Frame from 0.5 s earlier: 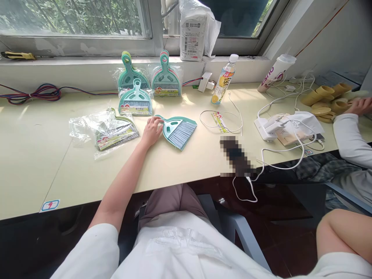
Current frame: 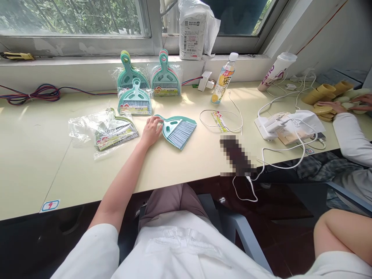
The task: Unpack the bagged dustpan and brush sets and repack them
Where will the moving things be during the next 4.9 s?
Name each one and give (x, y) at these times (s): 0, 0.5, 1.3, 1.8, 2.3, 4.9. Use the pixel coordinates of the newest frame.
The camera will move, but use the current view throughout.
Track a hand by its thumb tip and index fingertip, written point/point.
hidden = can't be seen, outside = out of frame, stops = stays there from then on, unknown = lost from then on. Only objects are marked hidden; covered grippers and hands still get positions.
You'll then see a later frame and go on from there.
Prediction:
teal dustpan and brush set: (178, 131) (178, 131) (178, 131) (178, 131) (178, 131) (163, 120)
yellow-green paper label: (220, 122) (220, 122) (220, 122) (220, 122) (220, 122) (220, 110)
left hand: (162, 125)/(164, 123) (162, 125)/(164, 123) (162, 125)/(164, 122) (162, 125)/(164, 122) (162, 125)/(164, 122) (155, 120)/(154, 115)

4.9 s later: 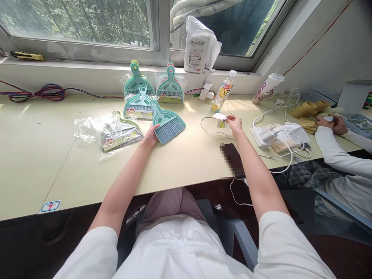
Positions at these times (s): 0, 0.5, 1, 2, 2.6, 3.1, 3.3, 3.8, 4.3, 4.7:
yellow-green paper label: (220, 119) (174, 137) (170, 134) stops
left hand: (160, 124)/(159, 120) (164, 124)/(164, 119) (168, 131)/(167, 121) stops
right hand: (223, 117)/(225, 118) (178, 131)/(177, 131) (175, 126)/(175, 128) (254, 150)/(246, 160) (245, 158)/(236, 164) (248, 156)/(239, 163) (255, 154)/(244, 159) (251, 155)/(242, 161) stops

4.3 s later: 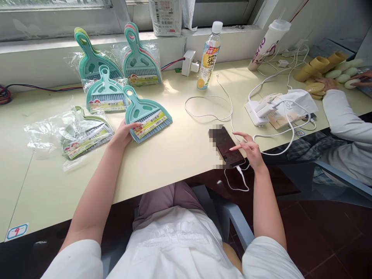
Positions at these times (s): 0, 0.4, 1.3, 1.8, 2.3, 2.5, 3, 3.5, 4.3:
right hand: (241, 142)/(231, 148) (240, 142)/(231, 148) (239, 142)/(230, 147) (241, 140)/(234, 138) (242, 141)/(235, 137) (241, 141)/(234, 138) (225, 131)/(219, 128) (236, 134)/(226, 136) (238, 141)/(230, 147)

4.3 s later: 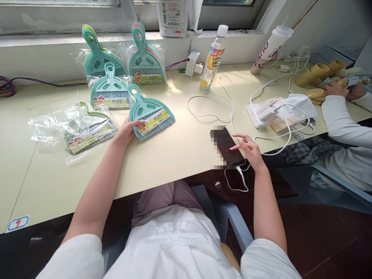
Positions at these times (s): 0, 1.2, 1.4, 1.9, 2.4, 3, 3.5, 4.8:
right hand: (239, 142)/(231, 147) (242, 141)/(239, 137) (243, 142)/(239, 138) (246, 145)/(240, 138) (247, 146)/(240, 138) (247, 145)/(238, 142) stops

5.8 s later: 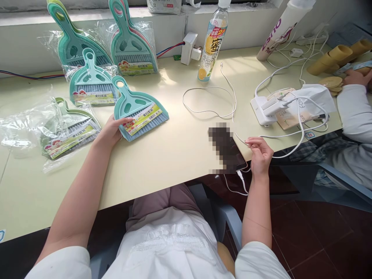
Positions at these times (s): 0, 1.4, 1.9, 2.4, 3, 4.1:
right hand: (251, 146)/(247, 145) (234, 171)/(236, 138) (234, 164)/(234, 139) (234, 166)/(236, 138) (235, 161)/(234, 138) unknown

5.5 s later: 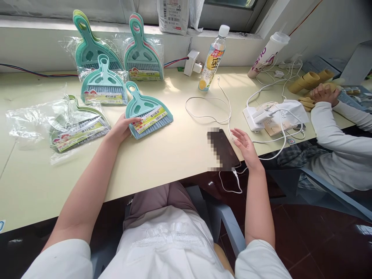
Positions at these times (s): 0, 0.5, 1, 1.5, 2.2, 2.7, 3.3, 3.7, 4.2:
right hand: (234, 140)/(233, 129) (228, 129)/(217, 130) (234, 128)/(220, 130) (227, 138)/(224, 130) (219, 150)/(229, 127) (228, 142)/(232, 126) (231, 142)/(234, 126) (228, 142)/(231, 126) (225, 145)/(229, 128)

